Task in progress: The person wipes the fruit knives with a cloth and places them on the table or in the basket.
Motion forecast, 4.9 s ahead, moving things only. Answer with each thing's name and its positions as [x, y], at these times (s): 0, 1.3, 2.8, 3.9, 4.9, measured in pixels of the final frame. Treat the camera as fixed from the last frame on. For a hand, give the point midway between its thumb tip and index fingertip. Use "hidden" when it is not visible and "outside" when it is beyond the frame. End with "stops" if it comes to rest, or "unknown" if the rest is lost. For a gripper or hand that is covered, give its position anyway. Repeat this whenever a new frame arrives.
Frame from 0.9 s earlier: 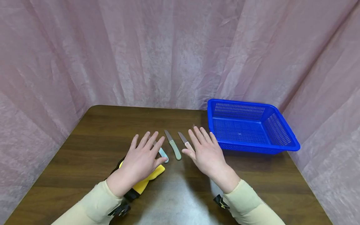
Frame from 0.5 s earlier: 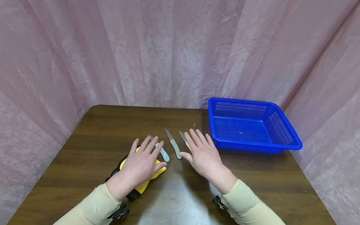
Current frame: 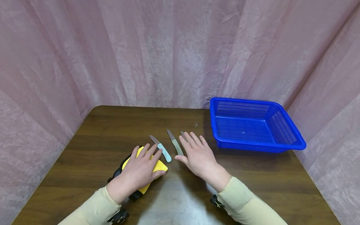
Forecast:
yellow cloth with dark trim: [145, 170] [142, 167] [138, 169] [142, 156] [161, 135]
fruit knife with light blue handle: [161, 148] [161, 148] [159, 146] [172, 141] [194, 127]
left hand: [162, 161] [150, 167] [141, 167] [143, 149] [161, 128]
right hand: [176, 146] [167, 150] [160, 153] [176, 146] [196, 132]

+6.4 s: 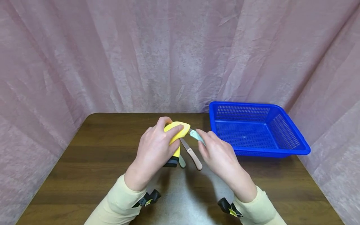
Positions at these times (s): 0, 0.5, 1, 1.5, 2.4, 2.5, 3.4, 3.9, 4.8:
yellow cloth with dark trim: [175, 142] [176, 144] [176, 145] [172, 144] [165, 141] [164, 141] [159, 138] [170, 144] [174, 148]
left hand: [177, 132] [181, 134] [180, 135] [176, 134] [169, 130] [168, 130] [162, 126] [174, 133] [177, 137]

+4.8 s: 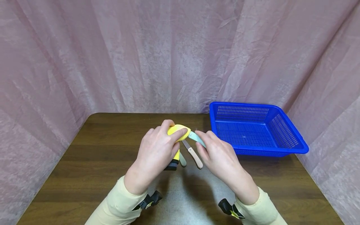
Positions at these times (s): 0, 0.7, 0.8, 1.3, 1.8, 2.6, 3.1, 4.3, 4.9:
yellow cloth with dark trim: [176, 146] [172, 143] [172, 143] [168, 141] [164, 140] [160, 139] [160, 139] [164, 139] [169, 140]
left hand: [179, 135] [176, 133] [176, 132] [171, 130] [167, 129] [163, 127] [164, 127] [167, 127] [172, 130]

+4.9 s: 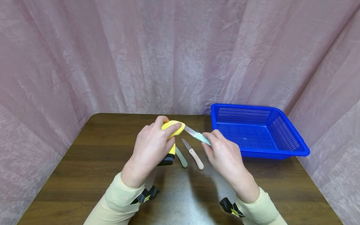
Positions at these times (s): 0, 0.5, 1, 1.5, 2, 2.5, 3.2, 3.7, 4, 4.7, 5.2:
yellow cloth with dark trim: [170, 141] [178, 146] [180, 148] [179, 148] [177, 146] [175, 145] [170, 143] [167, 142] [166, 142] [168, 139] [176, 144]
left hand: [174, 131] [181, 136] [184, 138] [183, 137] [181, 136] [178, 135] [174, 133] [171, 131] [170, 130] [172, 129] [180, 134]

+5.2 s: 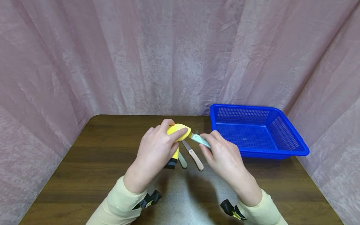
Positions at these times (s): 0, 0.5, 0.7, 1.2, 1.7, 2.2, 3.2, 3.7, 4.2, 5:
yellow cloth with dark trim: [175, 144] [177, 146] [178, 147] [178, 148] [177, 146] [174, 145] [169, 143] [166, 143] [163, 141] [156, 144]
left hand: [179, 135] [182, 137] [183, 138] [183, 138] [181, 137] [178, 135] [172, 133] [171, 132] [167, 130] [161, 130]

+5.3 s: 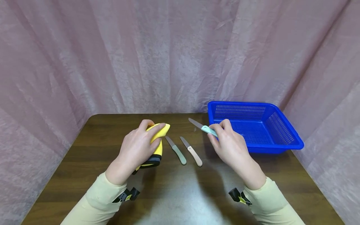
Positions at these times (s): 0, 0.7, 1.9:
fruit knife with light blue handle: [206, 129] [222, 127] [230, 122]
right hand: [207, 131] [225, 130] [232, 126]

